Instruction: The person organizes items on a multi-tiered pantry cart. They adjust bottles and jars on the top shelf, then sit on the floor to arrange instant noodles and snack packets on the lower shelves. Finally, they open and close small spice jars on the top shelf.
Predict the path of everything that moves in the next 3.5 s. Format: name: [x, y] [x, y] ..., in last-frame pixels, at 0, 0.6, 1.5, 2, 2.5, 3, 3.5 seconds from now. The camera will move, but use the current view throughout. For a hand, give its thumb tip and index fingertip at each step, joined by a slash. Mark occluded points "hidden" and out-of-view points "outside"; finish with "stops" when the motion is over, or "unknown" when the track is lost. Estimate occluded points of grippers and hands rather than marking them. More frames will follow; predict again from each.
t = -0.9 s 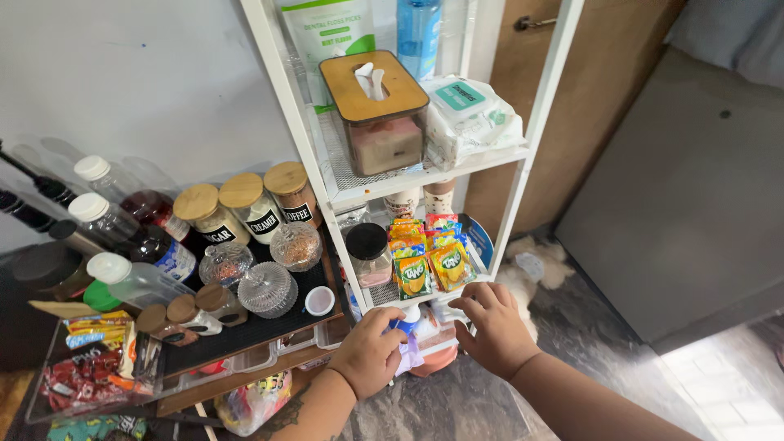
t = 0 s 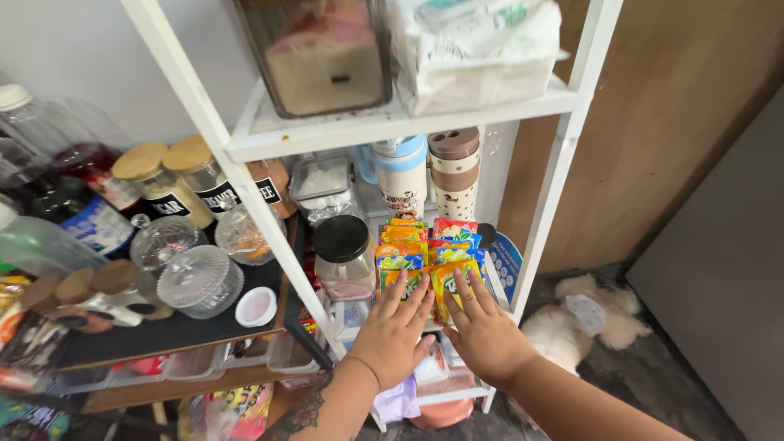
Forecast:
stack of Tang sachets with orange-green front packet: [402, 272] [414, 265] [412, 253] [414, 255] stops
stack of Tang sachets with yellow front packet: [456, 269] [464, 262] [459, 249] [463, 254] stops
left hand: [432, 341]/[430, 292] [439, 309]/[433, 273] [435, 294]/[430, 255] [424, 291]/[429, 269] [423, 296]/[421, 287] stops
right hand: [447, 331]/[449, 292] [445, 308]/[444, 274] [446, 286]/[439, 260] [461, 287]/[456, 268] [461, 286]/[461, 275] stops

